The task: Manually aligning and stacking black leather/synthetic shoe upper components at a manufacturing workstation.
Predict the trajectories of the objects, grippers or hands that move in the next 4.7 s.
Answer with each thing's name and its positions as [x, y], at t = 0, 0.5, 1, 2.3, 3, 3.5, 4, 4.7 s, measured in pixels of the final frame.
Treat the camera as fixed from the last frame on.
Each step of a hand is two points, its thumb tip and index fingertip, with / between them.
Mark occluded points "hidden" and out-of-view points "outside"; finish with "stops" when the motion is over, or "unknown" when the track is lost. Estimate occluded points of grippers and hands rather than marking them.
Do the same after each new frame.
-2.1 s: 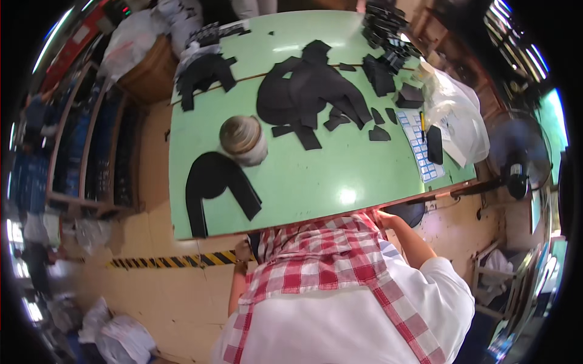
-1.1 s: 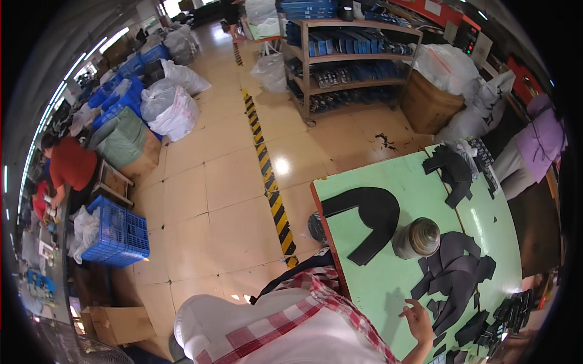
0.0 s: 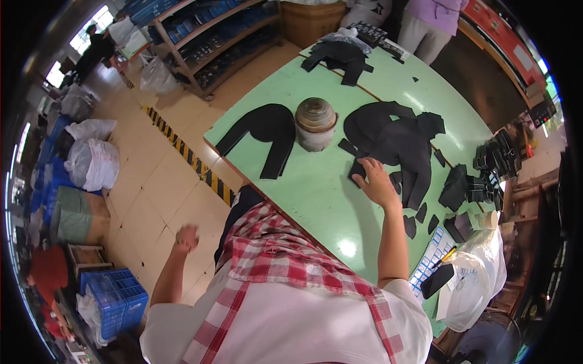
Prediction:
domed metal forming block: [315, 124] [315, 124] [315, 124] [345, 171] [347, 172] [346, 172] [346, 174] [346, 163]
left hand: [196, 240]/[195, 230] [242, 144]/[242, 130] [258, 127]/[253, 111] [351, 172]/[350, 147] [349, 168]/[349, 145] [347, 167]/[349, 145] [348, 168]/[348, 146] [360, 173]/[352, 145]
right hand: [354, 178]/[360, 161] [357, 188]/[367, 169] [365, 150]/[377, 138] [377, 165]/[397, 159] unknown

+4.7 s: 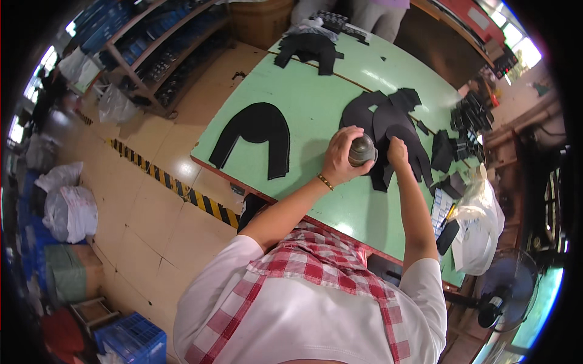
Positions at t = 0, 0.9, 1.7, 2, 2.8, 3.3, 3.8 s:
black U-shaped leather upper: [394, 127] [352, 104] [344, 119] [352, 131] [353, 160] [274, 114] [270, 121]
left hand: [369, 159]/[359, 134] [312, 101]/[337, 107] [322, 109]/[304, 122] [334, 121]/[314, 134] [334, 144]/[325, 158] [240, 96]/[229, 111] [268, 107]/[262, 96]
right hand: [392, 148]/[391, 145] [389, 126]/[378, 118] [373, 123]/[379, 145] [376, 138]/[376, 159] [375, 164]/[366, 180] [402, 124]/[410, 122] [406, 122]/[412, 119]

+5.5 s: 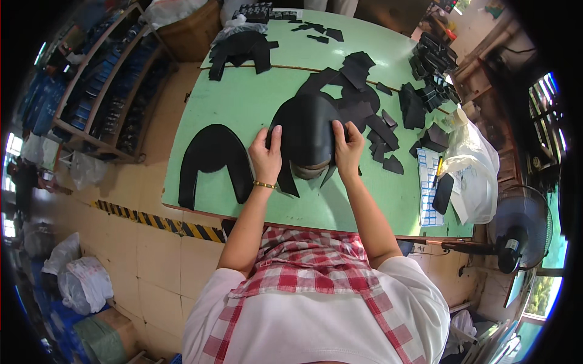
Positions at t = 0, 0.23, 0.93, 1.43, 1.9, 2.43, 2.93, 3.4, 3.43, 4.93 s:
black U-shaped leather upper: [306, 127] [311, 136] [315, 168] [214, 147] stops
black U-shaped leather upper: hidden hidden [316, 108] [316, 108] [319, 114] [274, 29] [290, 101] [294, 120] [295, 120] [300, 156]
left hand: [279, 127]/[269, 144] [285, 133]/[274, 151] [290, 156]/[285, 172] [191, 139]/[186, 153] [198, 144]/[189, 140] [206, 110]/[226, 99] [228, 107]/[273, 105] [264, 119]/[254, 138] [266, 120]/[256, 139] [260, 151]/[252, 170]
right hand: [334, 122]/[343, 141] [337, 132]/[345, 150] [340, 156]/[344, 172] [323, 106]/[320, 97] [320, 95]/[302, 87] [330, 40]/[319, 40] [339, 99]/[332, 99] [327, 111]/[339, 129] [328, 112]/[340, 130] [339, 155]/[329, 169]

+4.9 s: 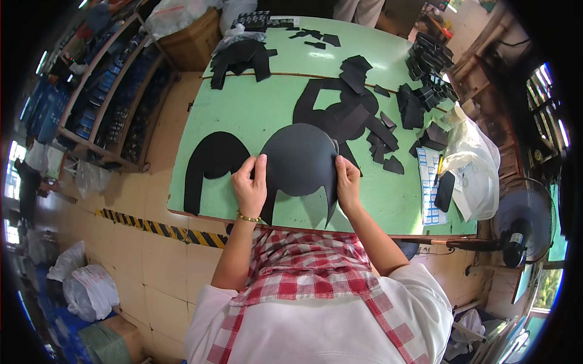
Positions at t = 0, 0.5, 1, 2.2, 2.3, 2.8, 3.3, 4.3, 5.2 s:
black U-shaped leather upper: [300, 158] [311, 179] [318, 211] [318, 223] [318, 223] [314, 223] [317, 226] [311, 218] [313, 223]
left hand: [261, 155]/[255, 174] [270, 171]/[264, 190] [300, 191]/[290, 200] [299, 200]/[293, 208] [299, 200]/[292, 209] [296, 200]/[287, 210] [299, 203]/[290, 211] [297, 199]/[298, 200] [294, 199]/[292, 204]
right hand: [339, 157]/[329, 172] [338, 163]/[333, 166] [329, 190]/[326, 193] [331, 201]/[332, 206] [331, 201]/[331, 206] [325, 202]/[326, 203] [311, 202]/[318, 206] [322, 190]/[322, 202] [324, 190]/[323, 201]

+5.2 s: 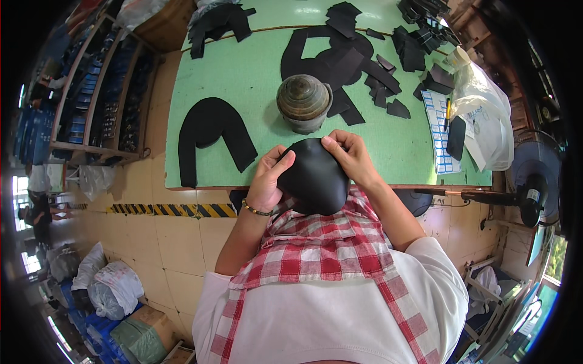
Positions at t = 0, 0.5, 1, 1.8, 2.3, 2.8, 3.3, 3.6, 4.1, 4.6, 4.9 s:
black U-shaped leather upper: [312, 176] [301, 172] [237, 142] [211, 17] stops
black U-shaped leather upper: [302, 66] [302, 66] [302, 66] [302, 66] [302, 66] [311, 69] outside [186, 24] [245, 50] [266, 69] [275, 77]
left hand: [290, 153]/[289, 159] [280, 149]/[278, 156] [220, 126]/[226, 125] [190, 176]/[189, 166] [211, 163]/[215, 154] [221, 173]/[225, 164] [243, 133]/[251, 125] [196, 118]/[213, 101] [193, 90]/[239, 61] [233, 90]/[256, 79] [250, 80]/[244, 99]
right hand: [323, 139]/[323, 152] [314, 137]/[317, 146] [296, 113]/[292, 120] outside [335, 65]/[321, 52] [309, 65]/[295, 55] outside outside/[270, 5] [337, 33]/[307, 45] [316, 55]/[318, 63] [316, 61]/[331, 76]

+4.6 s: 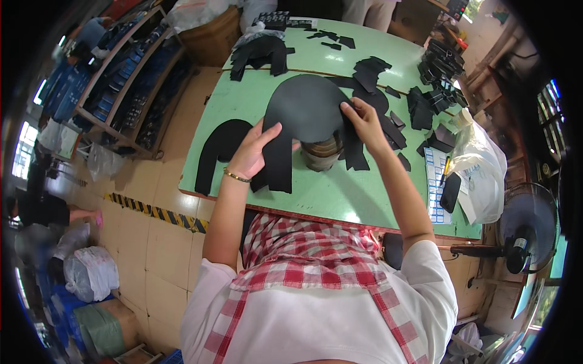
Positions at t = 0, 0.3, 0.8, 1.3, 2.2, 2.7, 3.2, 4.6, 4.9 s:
black U-shaped leather upper: [306, 107] [308, 115] [320, 123] [325, 147] [230, 141] stops
black U-shaped leather upper: [358, 115] [358, 115] [358, 115] [358, 115] [357, 118] [316, 53] [302, 101] [324, 152] [311, 150]
left hand: [269, 118]/[289, 114] [283, 114]/[273, 129] [295, 124]/[285, 142] [298, 141]/[294, 158] [204, 143]/[195, 142] [230, 117]/[248, 108] [241, 101]/[288, 99] [300, 143]/[296, 159] [276, 140]/[275, 152]
right hand: [341, 104]/[341, 112] [339, 109]/[350, 125] [344, 126]/[353, 144] [348, 146]/[346, 161] [333, 132]/[350, 124] [355, 64]/[347, 65] [343, 99]/[335, 103] [350, 143]/[350, 158] [351, 145]/[348, 160]

